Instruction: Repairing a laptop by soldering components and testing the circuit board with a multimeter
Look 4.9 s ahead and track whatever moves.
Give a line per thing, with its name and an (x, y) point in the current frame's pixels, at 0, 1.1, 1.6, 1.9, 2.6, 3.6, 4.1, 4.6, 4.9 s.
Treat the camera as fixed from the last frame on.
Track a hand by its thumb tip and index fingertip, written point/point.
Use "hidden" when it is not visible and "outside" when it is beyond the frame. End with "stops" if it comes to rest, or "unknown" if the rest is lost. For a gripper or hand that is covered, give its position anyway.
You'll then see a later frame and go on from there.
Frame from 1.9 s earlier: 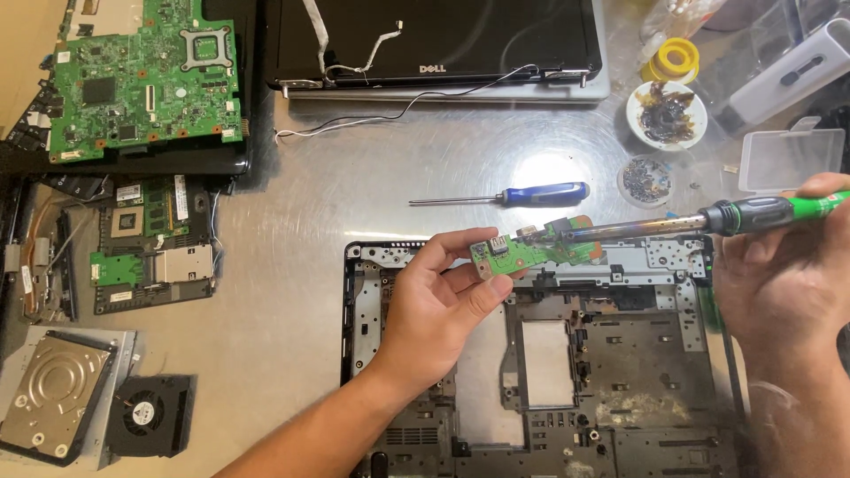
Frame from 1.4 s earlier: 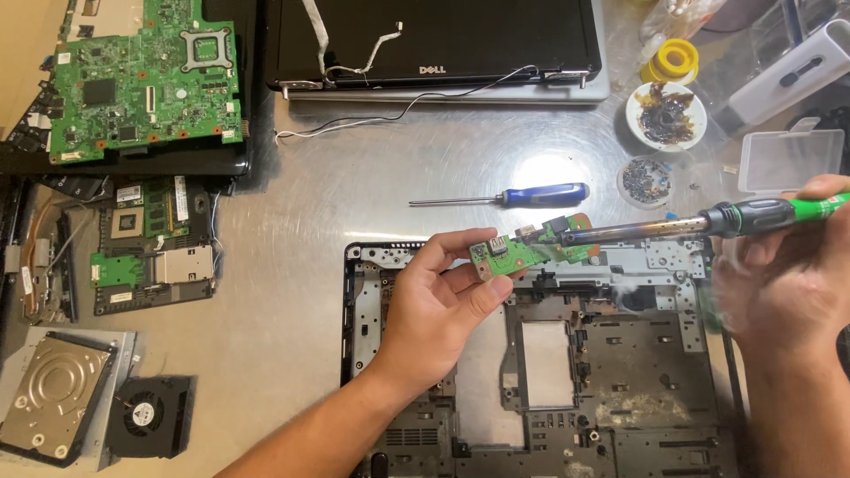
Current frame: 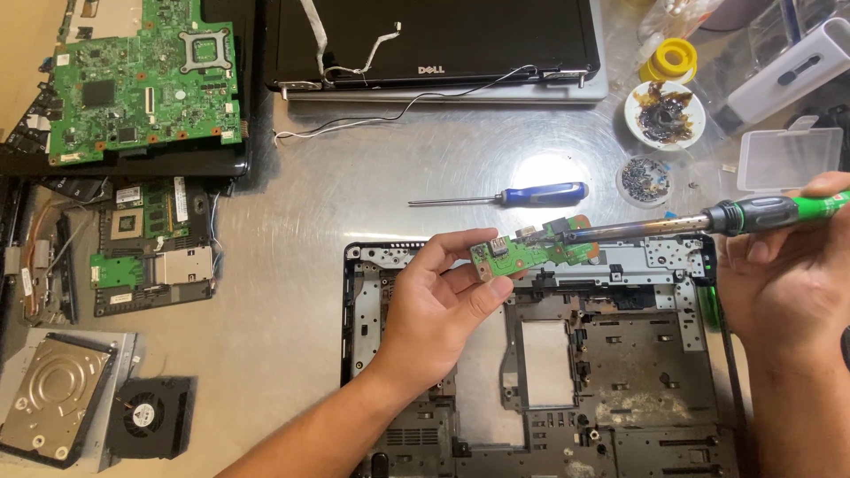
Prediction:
small green circuit board: (534, 250) (537, 258) (534, 247) (536, 254) (517, 336) (500, 342) (499, 343) (489, 359) (488, 365)
green-handled soldering iron: (733, 216) (743, 221) (763, 204) (776, 200) (762, 216) (712, 236) stops
left hand: (506, 287)/(494, 239) (500, 276)/(496, 238) (498, 283)/(489, 240) (497, 285)/(496, 248) (499, 281)/(496, 257) (503, 287)/(487, 276) (509, 296)/(494, 279) (521, 313)/(516, 301) (523, 317)/(519, 303)
right hand: (847, 202)/(810, 196) outside/(819, 198) (833, 209)/(802, 251) (820, 220)/(811, 250) (833, 199)/(812, 230) (820, 213)/(785, 209) (811, 204)/(781, 206) stops

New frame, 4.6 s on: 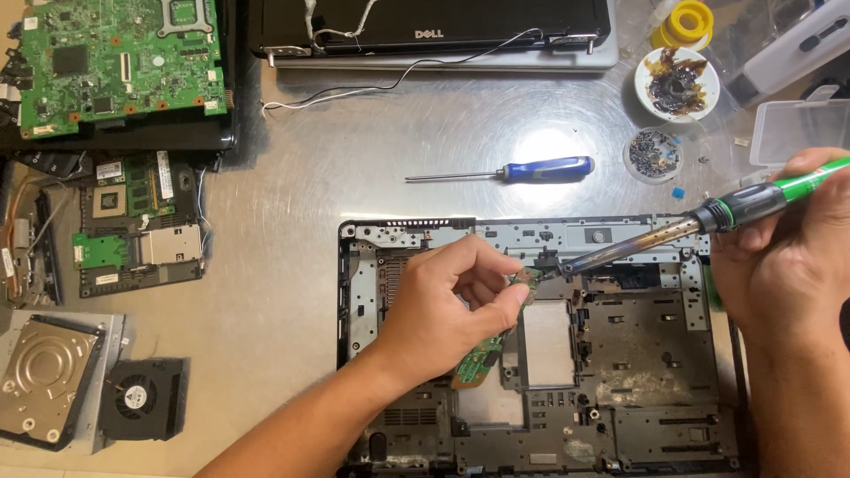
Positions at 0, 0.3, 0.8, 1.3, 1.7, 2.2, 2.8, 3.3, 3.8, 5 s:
small green circuit board: (489, 343) (488, 348) (491, 339) (491, 341) (491, 339) (491, 339) (510, 327) (514, 327) (515, 330) (533, 313)
green-handled soldering iron: (721, 214) (720, 217) (756, 213) (742, 217) (743, 221) outside outside outside outside hidden
left hand: (522, 294)/(518, 282) (525, 299)/(521, 284) (515, 282)/(507, 265) (516, 284)/(510, 268) (518, 282)/(512, 266) (513, 277)/(507, 262) (499, 264)/(522, 240) (494, 267)/(518, 241) (497, 270)/(519, 247) (494, 272)/(500, 235)
right hand: (847, 174)/(796, 176) (842, 178)/(796, 181) (800, 195)/(800, 238) (787, 193)/(795, 215) (804, 188)/(794, 228) outside outside outside outside outside

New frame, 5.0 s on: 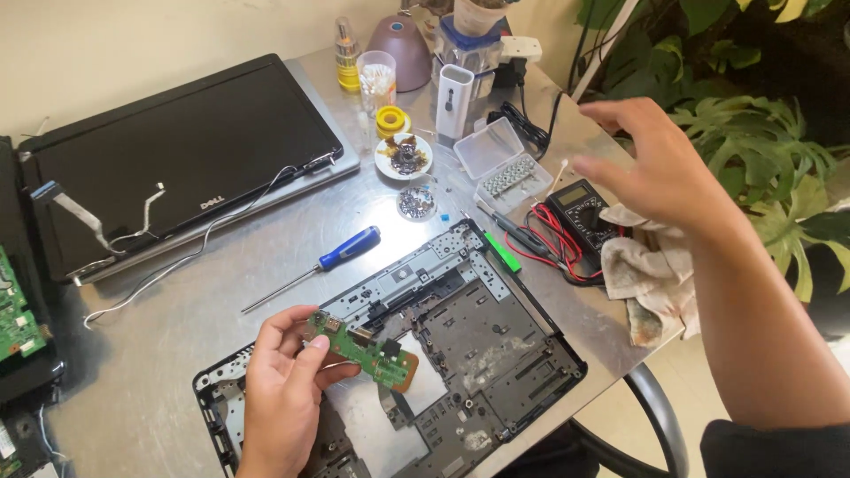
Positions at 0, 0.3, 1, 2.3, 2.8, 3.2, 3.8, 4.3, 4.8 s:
small green circuit board: (363, 352) (370, 343) (370, 342) (405, 334) (431, 351) (482, 338) (442, 354) stops
stained white cloth: (651, 276) (662, 260) (715, 163) (569, 137) stops
black digital multimeter: (587, 219) (587, 219) (587, 219) (597, 224) (678, 167) (719, 179) (644, 238) (619, 253) (644, 235)
red and black test leads: (554, 243) (554, 243) (554, 243) (554, 243) (586, 253) (618, 269) (587, 297) (582, 296) (581, 292)
black laptop bottom chassis: (396, 372) (396, 372) (396, 372) (396, 372) (396, 372) (396, 372) (396, 372) (409, 372) (339, 405)
left hand: (321, 339)/(316, 311) (335, 340)/(329, 308) (334, 340)/(330, 309) (381, 367)/(358, 355) (420, 395)/(384, 381) (479, 380)/(446, 357) (432, 339)/(403, 294) (341, 352)/(320, 306) (269, 378)/(254, 323)
right hand: (576, 161)/(577, 113) (639, 301)/(635, 209) (698, 177)/(717, 140) (584, 248)/(593, 213) (687, 184)/(671, 165) (735, 190)/(704, 138) (638, 263)/(652, 227) (612, 276)/(621, 238) (633, 258)/(649, 227)

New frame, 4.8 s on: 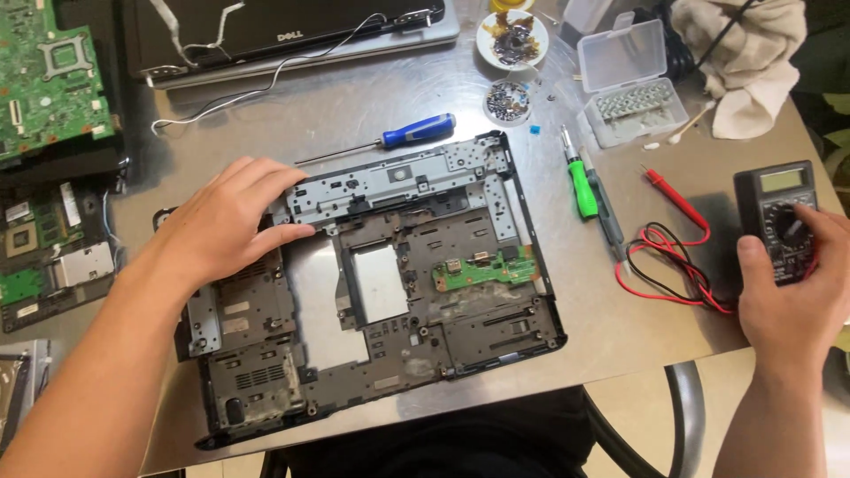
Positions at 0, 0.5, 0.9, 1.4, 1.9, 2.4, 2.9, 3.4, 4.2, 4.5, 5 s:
black digital multimeter: (781, 219) (762, 223) (762, 223) (762, 223) (762, 223) (762, 223) (762, 223) (762, 223) (801, 218) (819, 258) (418, 432)
red and black test leads: (668, 259) (646, 276) (646, 276) (646, 276) (646, 276) (646, 276) (646, 276) (646, 276) (669, 266) (664, 339) (579, 444)
green-handled screwdriver: (580, 183) (580, 183) (559, 188) (551, 188) stops
slim grey hand tool: (606, 212) (606, 212) (582, 174) (628, 189) (617, 134) (584, 170) (575, 166) (571, 106) (565, 123) stops
left hand: (307, 234)/(305, 176) (316, 232)/(311, 166) (343, 341)/(347, 285) (389, 394)/(395, 362) (380, 391)/(389, 361) (379, 390)/(388, 362) (384, 391)/(392, 362) (386, 387)/(392, 359) (393, 394)/(400, 371) (392, 425)/(402, 399) (409, 440)/(399, 378)
right hand: (752, 242)/(798, 209) (620, 216)/(632, 174) (579, 224)/(582, 166) (619, 149)/(605, 114) (634, 110)/(625, 98) (592, 172)/(581, 144) (577, 172)/(567, 159) (565, 129)/(568, 106) (761, 235)/(824, 193) (760, 284)/(837, 249) outside/(467, 417)

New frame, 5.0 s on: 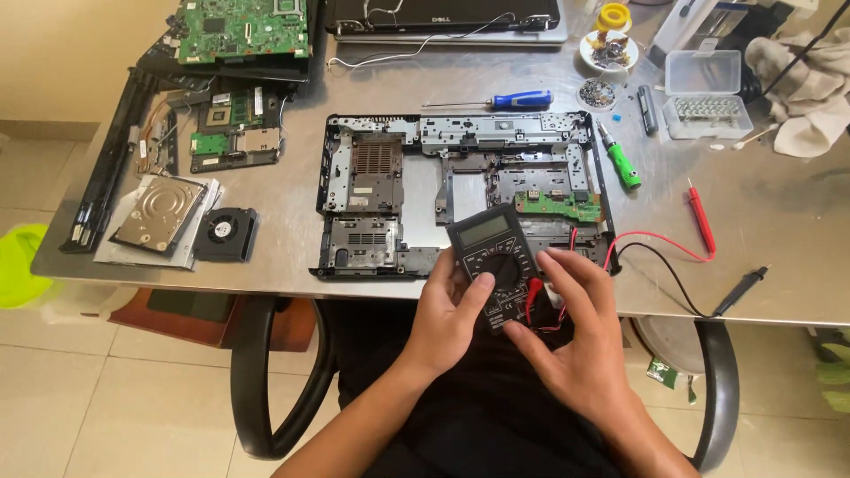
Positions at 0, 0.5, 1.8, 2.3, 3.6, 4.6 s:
black digital multimeter: (499, 267) (490, 271) (393, 189) (438, 197) stops
red and black test leads: (637, 255) (613, 260) (609, 270) (561, 323) (480, 293) (492, 293)
left hand: (489, 276)/(484, 243) (508, 296)/(472, 243) (413, 202)/(339, 158) (452, 214)/(396, 146) (465, 237)/(472, 228) (482, 249)/(502, 229)
right hand: (514, 321)/(544, 254) (657, 269)/(674, 239) (726, 266)/(744, 259) (789, 330)/(757, 338) (550, 358)/(546, 363) (509, 293)/(509, 281)

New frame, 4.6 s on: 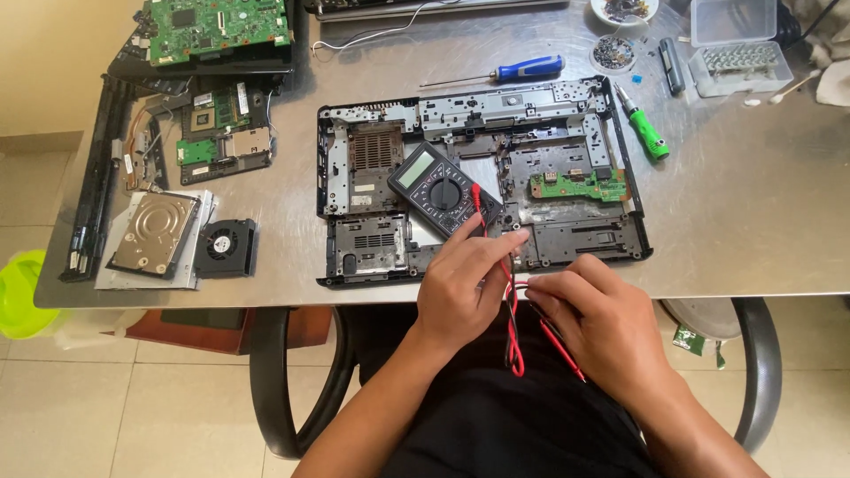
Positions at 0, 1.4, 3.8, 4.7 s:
black digital multimeter: (445, 193) (445, 193) (449, 189) (465, 216)
red and black test leads: (515, 303) (609, 307) (582, 294) (509, 285)
left hand: (500, 254)/(522, 233) (590, 297)/(588, 290) (477, 239)/(403, 175) (498, 262)/(420, 207)
right hand: (533, 297)/(532, 283) (653, 258)/(634, 244) (637, 106)/(614, 113) (466, 218)/(468, 197)

